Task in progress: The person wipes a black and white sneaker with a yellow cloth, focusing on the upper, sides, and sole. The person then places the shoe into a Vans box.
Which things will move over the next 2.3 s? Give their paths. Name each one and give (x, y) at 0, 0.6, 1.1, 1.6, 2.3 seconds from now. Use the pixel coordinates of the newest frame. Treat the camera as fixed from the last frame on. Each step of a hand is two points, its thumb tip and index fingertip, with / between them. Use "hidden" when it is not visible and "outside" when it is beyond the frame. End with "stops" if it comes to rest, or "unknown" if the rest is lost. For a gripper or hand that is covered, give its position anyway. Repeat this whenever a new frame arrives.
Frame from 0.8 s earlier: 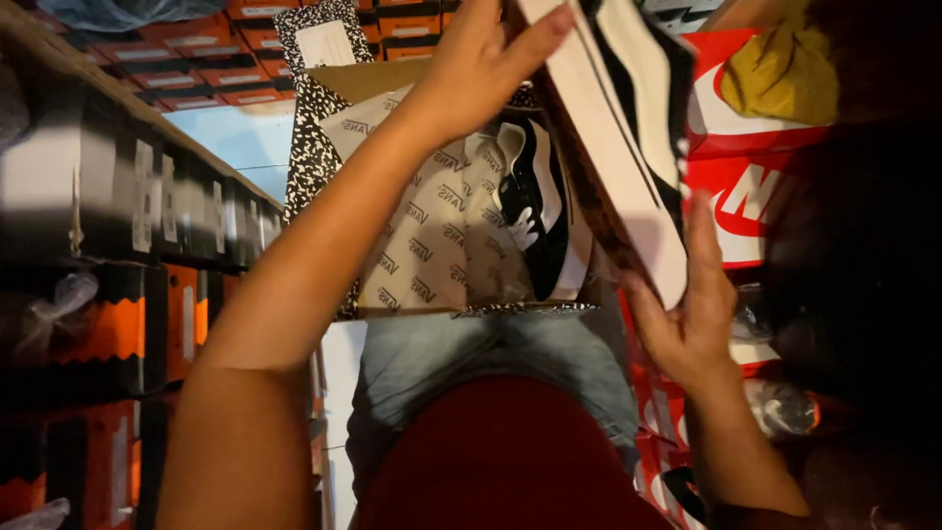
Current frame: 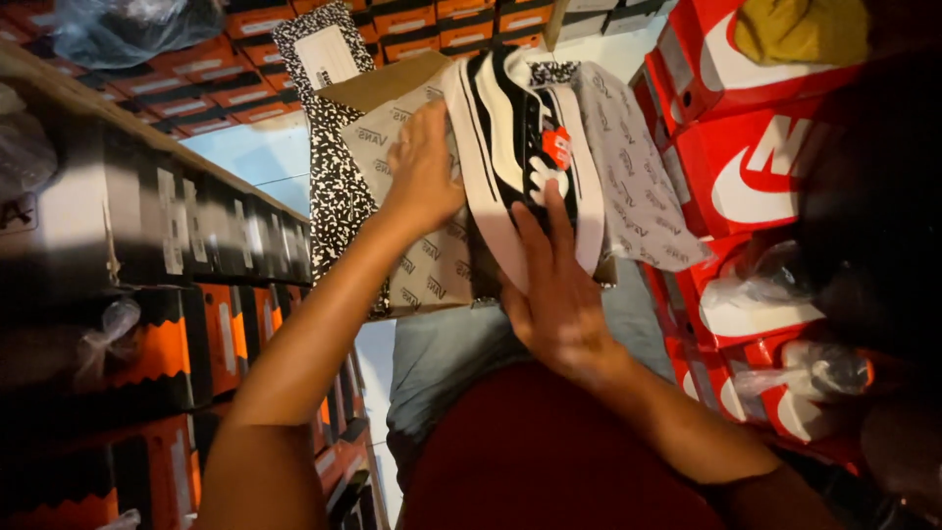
black and white sneaker with red tag: (527, 165) (538, 168) (673, 128) (557, 173) (558, 166)
left hand: (448, 188)/(447, 100) (527, 87)/(523, 66) (544, 106)/(528, 77) (485, 233)/(548, 229) (494, 245)/(494, 248)
right hand: (505, 280)/(521, 204) (530, 284)/(536, 211) (860, 98)/(911, 53) outside (570, 164)/(584, 100)

